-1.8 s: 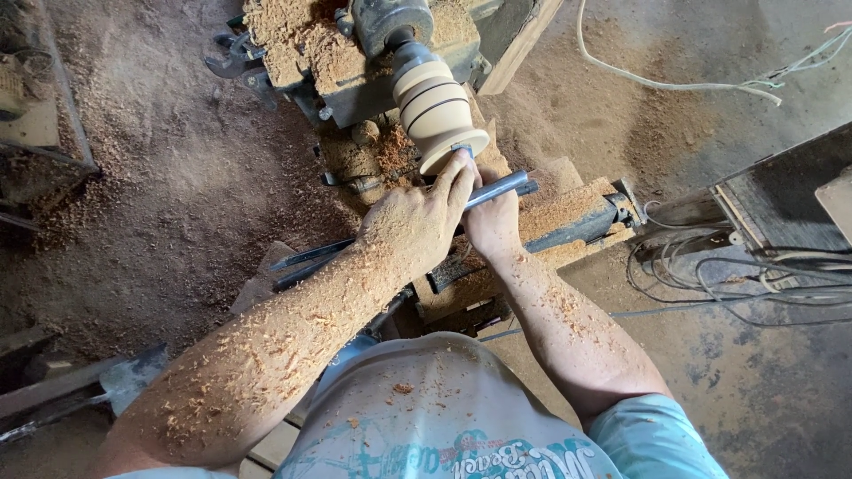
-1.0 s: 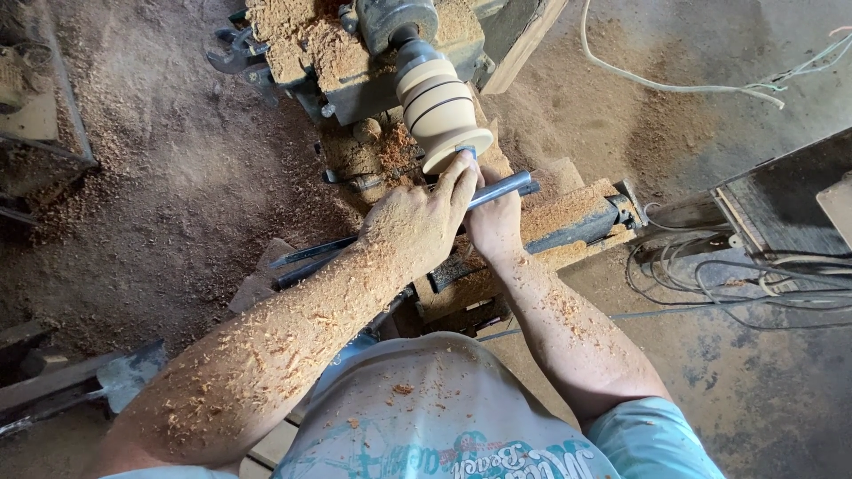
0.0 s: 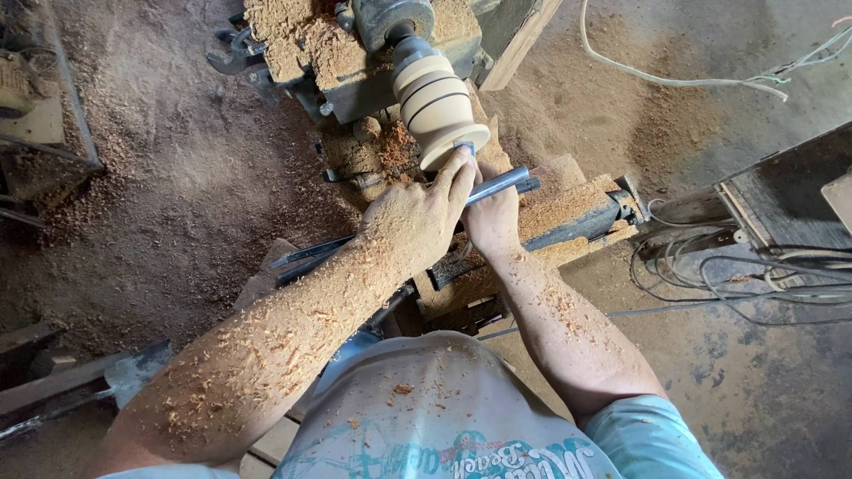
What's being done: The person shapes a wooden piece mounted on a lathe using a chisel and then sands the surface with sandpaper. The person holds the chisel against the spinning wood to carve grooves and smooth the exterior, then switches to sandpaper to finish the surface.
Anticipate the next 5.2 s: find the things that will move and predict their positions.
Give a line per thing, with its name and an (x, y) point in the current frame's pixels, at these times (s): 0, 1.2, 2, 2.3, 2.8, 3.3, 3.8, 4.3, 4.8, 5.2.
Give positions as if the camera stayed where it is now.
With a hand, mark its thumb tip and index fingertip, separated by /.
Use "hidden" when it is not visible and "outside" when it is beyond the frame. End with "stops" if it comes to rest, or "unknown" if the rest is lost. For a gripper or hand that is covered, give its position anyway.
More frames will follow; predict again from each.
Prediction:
blue-grey sandpaper strip: (465, 148) (462, 170) (456, 157) (455, 154) (455, 152) (456, 147) (498, 210) (478, 247) (486, 210) (461, 207)
left hand: (449, 210)/(470, 159) (469, 220)/(480, 179) (451, 207)/(451, 173) (448, 205)/(453, 171) (449, 212)/(451, 173) (451, 206)/(452, 171) (449, 204)/(443, 190) (491, 286)/(464, 226) (448, 238)/(453, 235) (414, 236)/(415, 239)
right hand: (464, 166)/(450, 186) (473, 193)/(456, 207) (452, 172)/(449, 182) (451, 166)/(448, 180) (446, 161)/(446, 184) (444, 152)/(445, 183) (505, 217)/(498, 254) (490, 250)/(467, 254) (480, 218)/(466, 213) (481, 203)/(502, 163)

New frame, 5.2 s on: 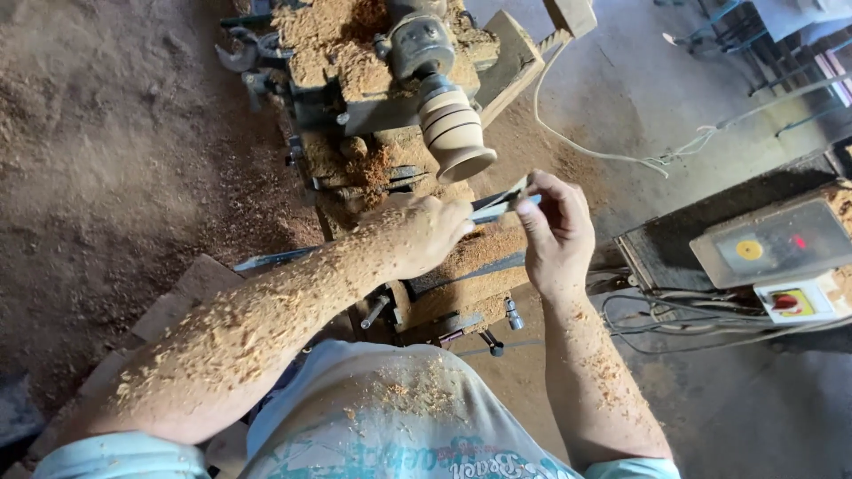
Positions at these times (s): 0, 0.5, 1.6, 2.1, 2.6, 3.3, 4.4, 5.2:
blue-grey sandpaper strip: (503, 204) (483, 174) (473, 163) (483, 151) (474, 155) (471, 149) (462, 127) (454, 104)
left hand: (467, 222)/(458, 228) (463, 186)/(436, 191) (443, 176)/(422, 178) (440, 169)/(439, 163) (449, 173)/(464, 143) (447, 163)/(452, 144) (455, 123)/(435, 117) (447, 105)/(411, 109)
right hand: (519, 202)/(536, 174) (497, 176)/(507, 174) (500, 150)/(509, 154) (525, 133)/(523, 147) (497, 136)/(500, 144) (492, 126)/(500, 134) (473, 129)/(492, 135) (464, 97)/(489, 113)

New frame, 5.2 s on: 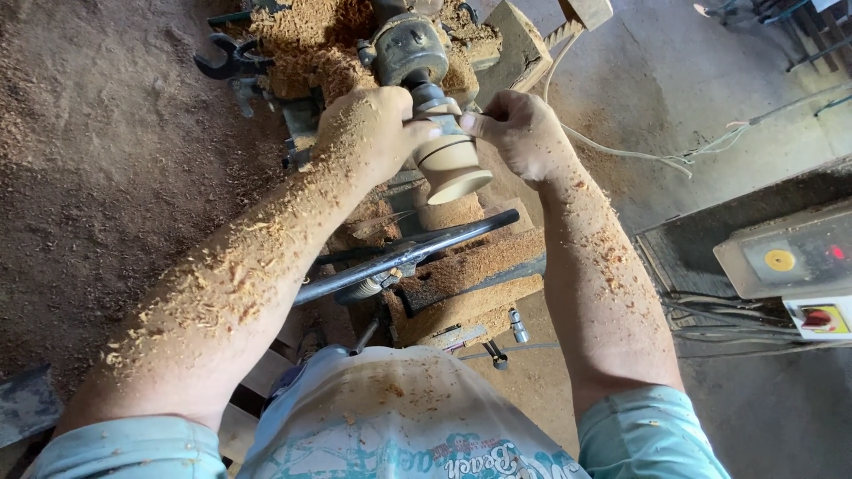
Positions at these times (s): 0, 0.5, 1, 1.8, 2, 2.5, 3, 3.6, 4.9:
blue-grey sandpaper strip: (443, 126) (460, 142) (447, 132) (446, 134) (442, 132) (447, 136) (453, 143) (441, 135) (447, 159)
left hand: (435, 129)/(394, 136) (436, 162)/(428, 139) (403, 168)/(419, 133) (400, 165)/(419, 132) (396, 167)/(415, 130) (408, 168)/(422, 133) (422, 169)/(425, 133) (395, 170)/(406, 147) (433, 166)/(401, 169)
right hand: (455, 117)/(486, 132) (482, 129)/(494, 141) (467, 111)/(481, 131) (468, 114)/(478, 130) (468, 114)/(476, 130) (475, 120)/(482, 137) (476, 131)/(484, 148) (470, 119)/(478, 133) (469, 146)/(481, 151)

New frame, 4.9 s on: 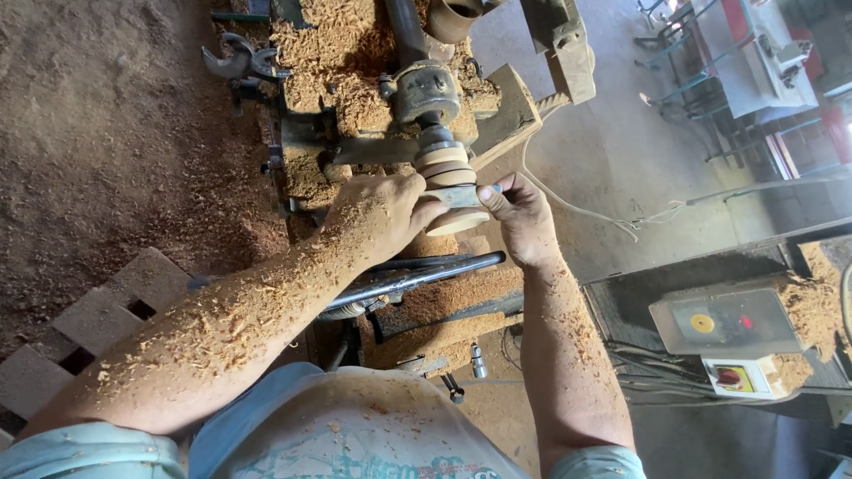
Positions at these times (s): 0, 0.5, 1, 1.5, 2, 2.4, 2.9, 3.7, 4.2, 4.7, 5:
blue-grey sandpaper strip: (455, 197) (450, 185) (453, 204) (467, 213) (464, 216) (469, 216) (471, 212) (480, 218) (465, 207) (460, 197) (458, 188)
left hand: (447, 203)/(413, 200) (434, 186)/(407, 193) (428, 210)/(407, 217) (443, 233)/(461, 209) (437, 225)/(447, 212) (428, 225)/(446, 197) (438, 238)/(437, 223) (452, 241)/(481, 223) (443, 209)/(461, 203) (439, 206)/(458, 204) (430, 209)/(455, 193)
right hand: (474, 188)/(483, 195) (467, 174)/(479, 179) (473, 194)/(486, 206) (479, 201)/(490, 210) (477, 203)/(488, 212) (483, 206)/(490, 214) (476, 197)/(486, 207) (485, 205)/(496, 215) (471, 198)/(490, 208) (464, 196)/(480, 201) (467, 188)/(482, 193)

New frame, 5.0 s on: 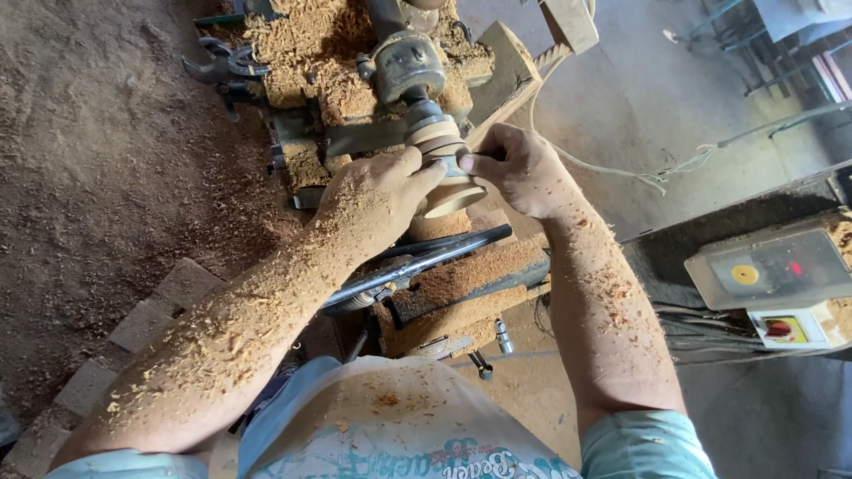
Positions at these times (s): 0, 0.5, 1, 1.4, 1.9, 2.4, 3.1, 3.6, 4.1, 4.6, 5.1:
blue-grey sandpaper strip: (450, 165) (437, 128) (434, 127) (426, 129) (422, 124) (431, 126) (429, 130) (365, 166) (221, 289) (247, 275) (253, 259)
left hand: (422, 191)/(445, 171) (401, 155)/(424, 124) (402, 146)/(421, 117) (406, 133)/(402, 127) (389, 124)/(393, 136) (411, 127)/(393, 123) (410, 134)/(390, 132) (335, 198)/(326, 195) (211, 326)/(204, 331) (230, 308)/(225, 295) (229, 284)/(227, 269)
right hand: (460, 163)/(477, 166) (450, 126)/(470, 126) (446, 123)/(470, 120) (443, 126)/(466, 123) (437, 132)/(469, 124) (447, 113)/(462, 127) (447, 121)/(460, 131) (422, 191)/(453, 181) (275, 302)/(287, 295) (241, 289)/(277, 294) (263, 282)/(289, 287)

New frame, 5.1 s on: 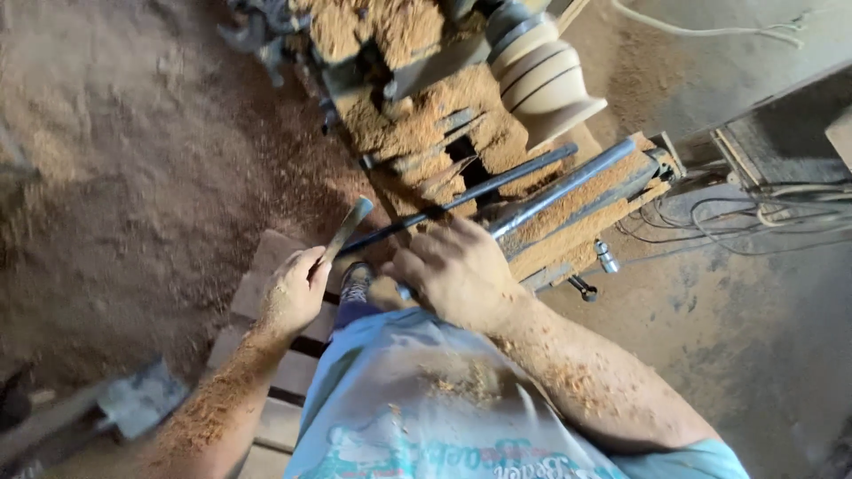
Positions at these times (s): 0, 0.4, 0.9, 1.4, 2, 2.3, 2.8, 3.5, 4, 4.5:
blue-grey sandpaper strip: (342, 234) (370, 102) hidden hidden hidden hidden hidden hidden hidden hidden
reddish sandpaper strip: hidden (441, 158) (441, 158) (429, 138) (452, 208) (567, 290) (609, 276) (597, 300) (706, 150) (577, 122)
left hand: (328, 263)/(321, 249) (356, 123)/(366, 111) (417, 140)/(418, 138) (421, 150)/(416, 163) (374, 239)/(387, 209) (476, 308)/(491, 286) (550, 330)/(553, 316) (604, 313)/(605, 271) (519, 242)/(522, 225) (499, 250)/(516, 232)
right hand: (380, 274)/(404, 272) (403, 229)/(422, 248) (386, 209)/(394, 229) (375, 214)/(387, 236) (426, 331)/(426, 237) (608, 314)/(615, 286) (656, 310)/(592, 306) (589, 313)/(577, 284) (583, 135)/(603, 133) (576, 122)/(601, 143)

